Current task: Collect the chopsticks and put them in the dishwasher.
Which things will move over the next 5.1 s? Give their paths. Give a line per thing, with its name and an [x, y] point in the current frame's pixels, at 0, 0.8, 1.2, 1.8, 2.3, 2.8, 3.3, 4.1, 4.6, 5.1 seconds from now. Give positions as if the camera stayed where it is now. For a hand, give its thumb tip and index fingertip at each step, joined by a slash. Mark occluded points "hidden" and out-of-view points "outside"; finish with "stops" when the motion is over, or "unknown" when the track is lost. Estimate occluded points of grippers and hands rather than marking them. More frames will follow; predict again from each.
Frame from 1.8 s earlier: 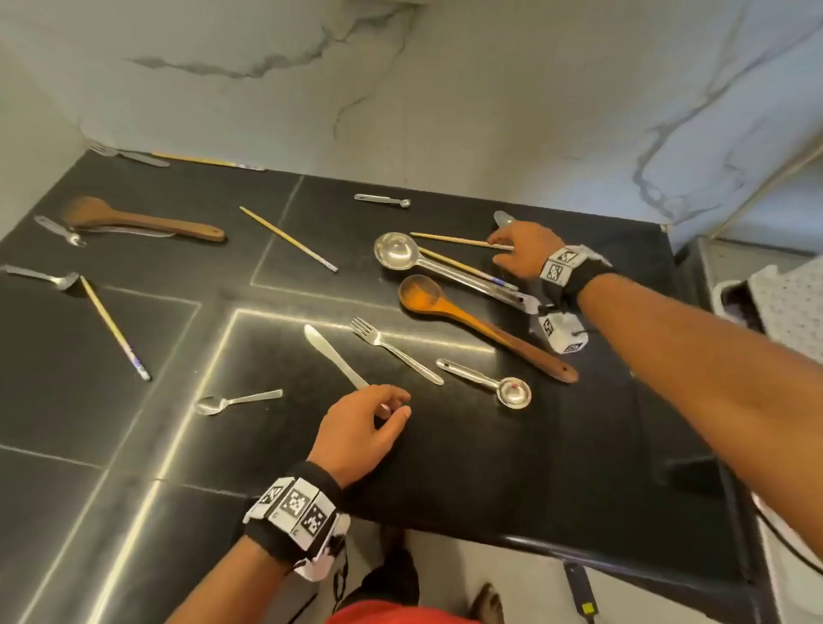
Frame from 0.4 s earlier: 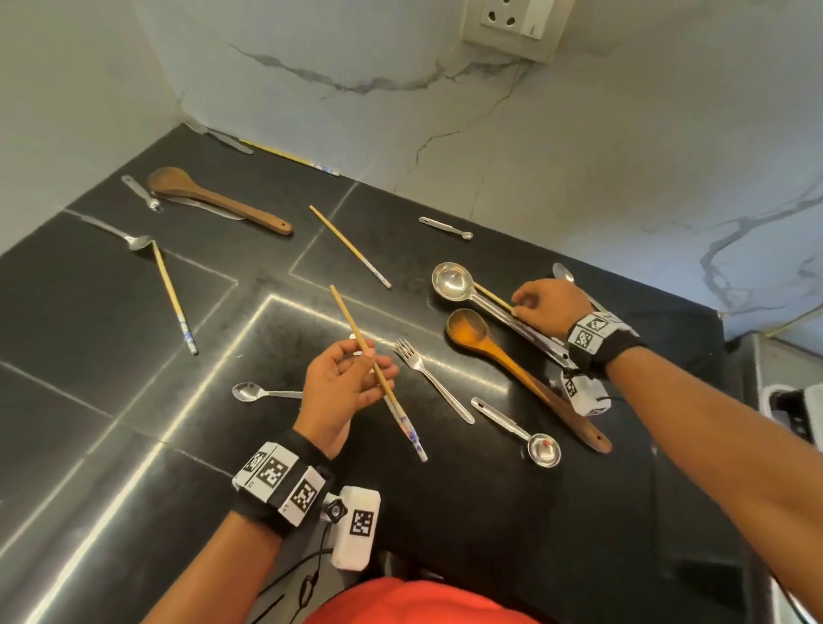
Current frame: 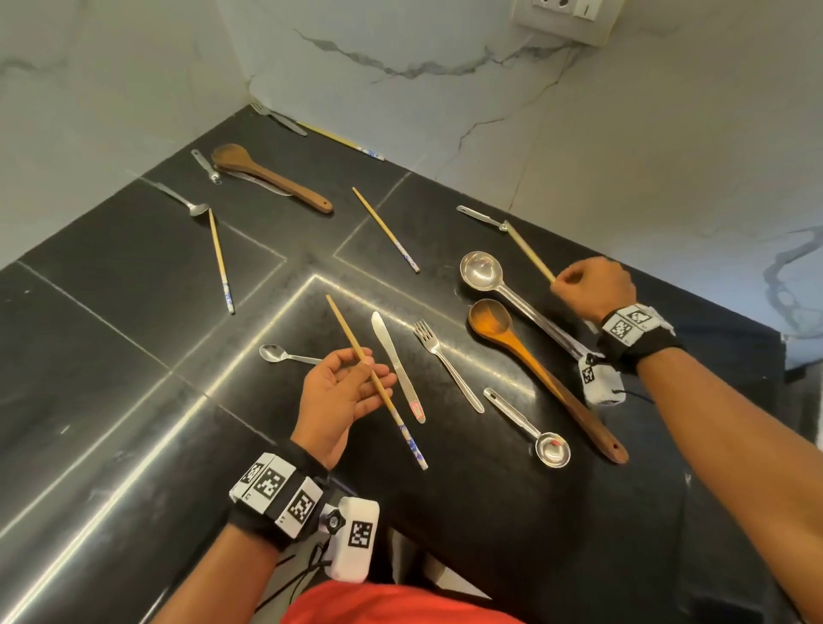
wooden chopstick with blue-patterned end: [377, 382] [293, 355] [219, 355] [188, 343] [136, 354] [180, 334] [221, 320] [226, 272] [242, 269] [257, 276]
wooden chopstick with blue-patterned end: [543, 266] [301, 351] [226, 351] [194, 340] [142, 351] [186, 331] [226, 318] [230, 271] [246, 269] [261, 275]
wooden chopstick with blue-patterned end: [386, 229] [386, 229] [382, 236] [209, 339] [163, 349] [207, 331] [243, 322] [243, 280] [259, 277] [273, 283]
wooden chopstick with blue-patterned end: [221, 260] [221, 260] [221, 260] [221, 260] [219, 263] [209, 309] [240, 309] [239, 274] [255, 272] [269, 278]
wooden chopstick with blue-patterned end: [341, 139] [341, 139] [341, 139] [341, 139] [341, 139] [341, 139] [341, 139] [346, 146] [344, 158] [385, 237]
left hand: [367, 360]/[372, 353] [281, 335]/[288, 326] [199, 338]/[211, 331] [174, 327]/[180, 316] [116, 339]/[124, 334] [165, 311]/[174, 310] [210, 297]/[215, 297] [210, 244]/[218, 249] [227, 242]/[235, 248] [250, 254]/[249, 254]
right hand: [553, 285]/[554, 290] [373, 272]/[379, 267] [385, 251]/[390, 253] [209, 353]/[220, 353] [205, 273]/[226, 268] [225, 319]/[223, 320] [254, 297]/[262, 298] [361, 186]/[374, 168] [359, 181]/[364, 172] [366, 223]/[378, 211]

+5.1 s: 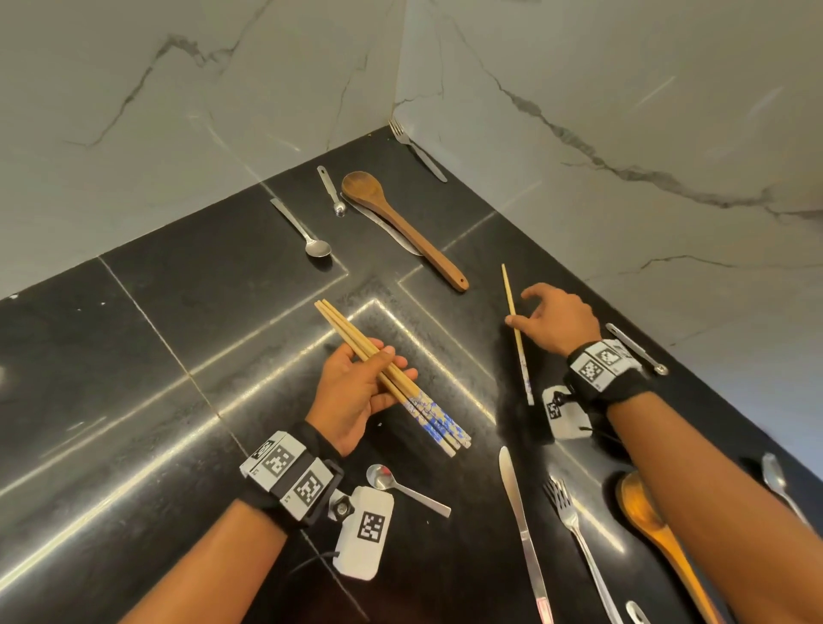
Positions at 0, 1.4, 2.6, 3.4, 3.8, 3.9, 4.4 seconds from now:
wooden chopstick with blue-patterned end: [390, 378] [475, 438] hidden hidden hidden hidden hidden
wooden chopstick with blue-patterned end: [392, 376] [477, 436] hidden hidden hidden hidden hidden
wooden chopstick with blue-patterned end: [393, 376] [479, 435] hidden hidden hidden hidden hidden
wooden chopstick with blue-patterned end: [396, 374] [482, 435] hidden hidden hidden hidden hidden
wooden chopstick with blue-patterned end: [517, 335] [486, 438] hidden hidden hidden hidden hidden
left hand: [389, 349]/[385, 345] [505, 455]/[507, 449] unknown
right hand: [509, 321]/[522, 306] [507, 519]/[515, 446] unknown

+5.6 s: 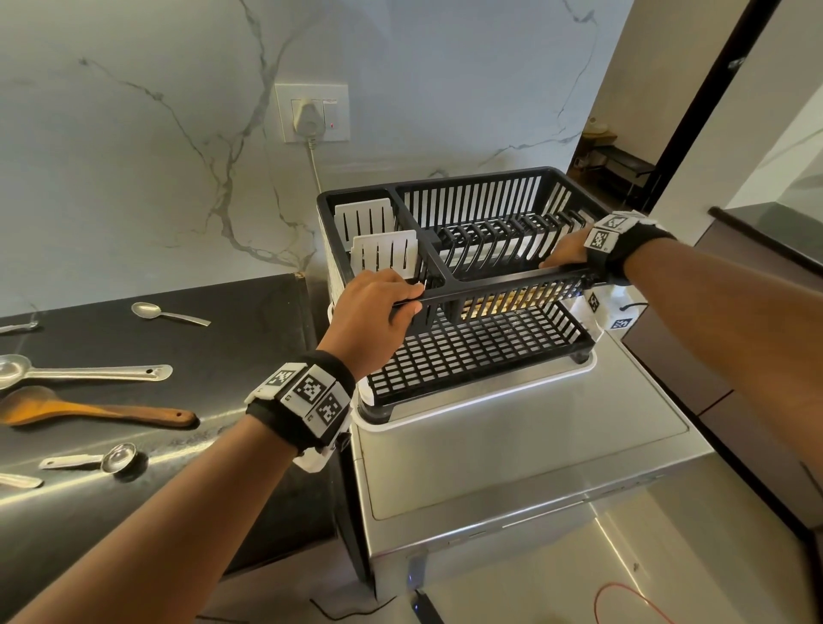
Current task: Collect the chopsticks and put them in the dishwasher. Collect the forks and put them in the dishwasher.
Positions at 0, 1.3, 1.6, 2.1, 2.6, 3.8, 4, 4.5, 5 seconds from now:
steel fork: [15, 480] [15, 480] [15, 480] [15, 480] [16, 471] outside outside outside outside
left hand: [416, 299]/[421, 286] [405, 319]/[406, 278] [293, 400]/[289, 360] [3, 551]/outside outside outside outside outside outside
right hand: [544, 265]/[561, 274] [474, 219]/[491, 219] [300, 266]/[320, 259] [122, 413]/[134, 401] outside outside outside outside outside

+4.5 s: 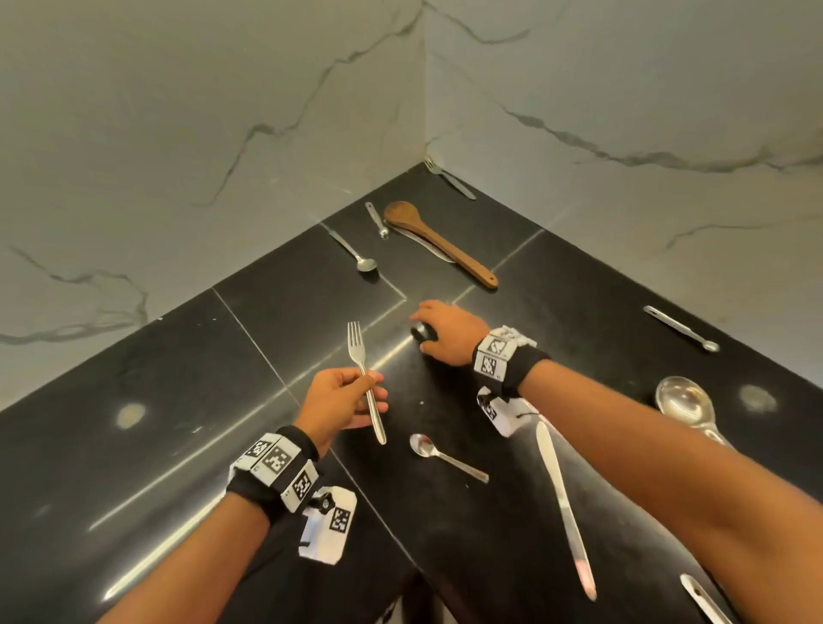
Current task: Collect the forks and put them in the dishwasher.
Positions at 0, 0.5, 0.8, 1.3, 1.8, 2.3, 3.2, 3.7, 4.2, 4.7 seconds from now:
steel fork: [366, 382] [353, 335] [376, 311] [376, 291] [396, 296] [416, 303] [545, 380] [733, 479] hidden hidden
steel fork: [449, 178] [449, 178] [449, 178] [450, 181] [492, 230] [491, 239] [556, 386] [741, 479] hidden hidden
steel table knife: [423, 243] [407, 240] [411, 247] stops
left hand: [375, 374]/[383, 381] [360, 326]/[368, 332] [383, 301]/[391, 307] [382, 281]/[391, 287] [402, 287]/[411, 293] [416, 300]/[428, 300] [542, 381]/[562, 384] [733, 491]/[755, 493] unknown
right hand: [425, 346]/[413, 317] [417, 277]/[421, 270] [462, 228]/[457, 217] [463, 218]/[463, 205] [501, 255]/[513, 249] [505, 259]/[506, 265] [582, 431]/[568, 410] [762, 544]/[749, 525] unknown

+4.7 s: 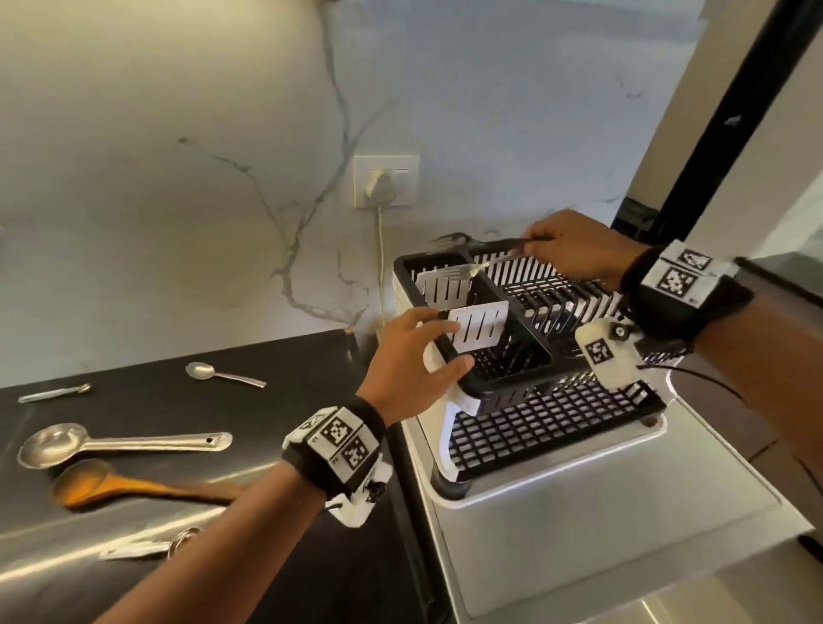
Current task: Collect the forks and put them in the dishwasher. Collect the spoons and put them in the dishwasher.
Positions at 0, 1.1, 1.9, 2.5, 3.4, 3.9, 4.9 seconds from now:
steel fork: [489, 246] [495, 291] stops
steel fork: [489, 243] [507, 293] stops
steel tablespoon: [225, 376] [225, 376] [225, 376] [218, 388] [66, 442] outside outside
left hand: [466, 353]/[459, 324] [464, 356]/[464, 336] [63, 585]/[59, 549] [27, 608]/[43, 550] outside outside outside
right hand: [526, 241]/[518, 256] [473, 264]/[472, 254] [217, 432]/[216, 410] [213, 408]/[210, 392] [55, 443]/[64, 449] outside outside

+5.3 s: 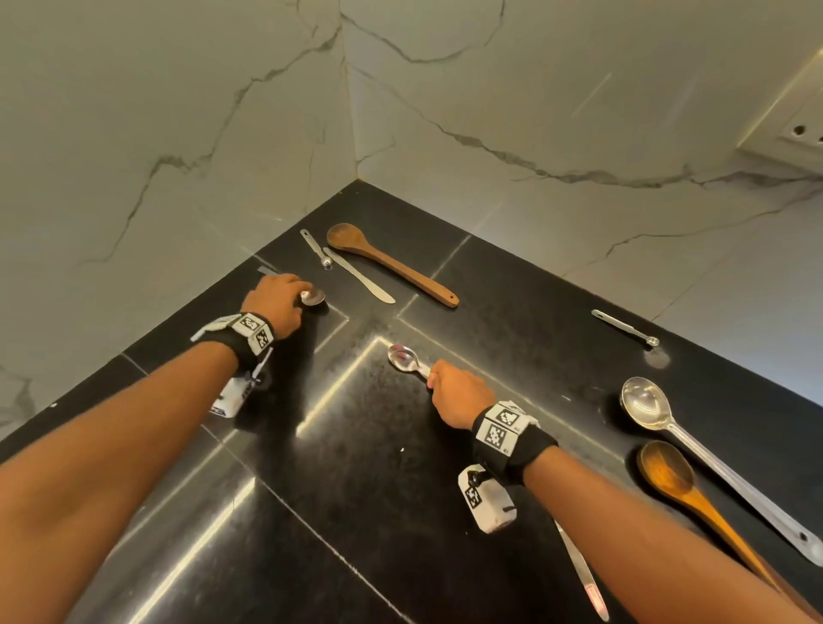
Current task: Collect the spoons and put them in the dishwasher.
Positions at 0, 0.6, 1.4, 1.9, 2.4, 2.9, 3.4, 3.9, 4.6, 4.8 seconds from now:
steel tablespoon: [423, 369] [426, 371] [522, 432] outside hidden hidden outside outside stops
small steel teaspoon: [414, 364] [418, 365] [522, 432] outside hidden hidden outside hidden hidden hidden
steel spoon with flat handle: [293, 286] [341, 336] [518, 425] outside hidden hidden outside hidden hidden hidden
left hand: [296, 312]/[309, 292] [346, 343]/[343, 341] [533, 442]/[517, 412] outside unknown
right hand: [435, 383]/[430, 388] [441, 383]/[435, 390] [538, 448]/[520, 465] outside unknown

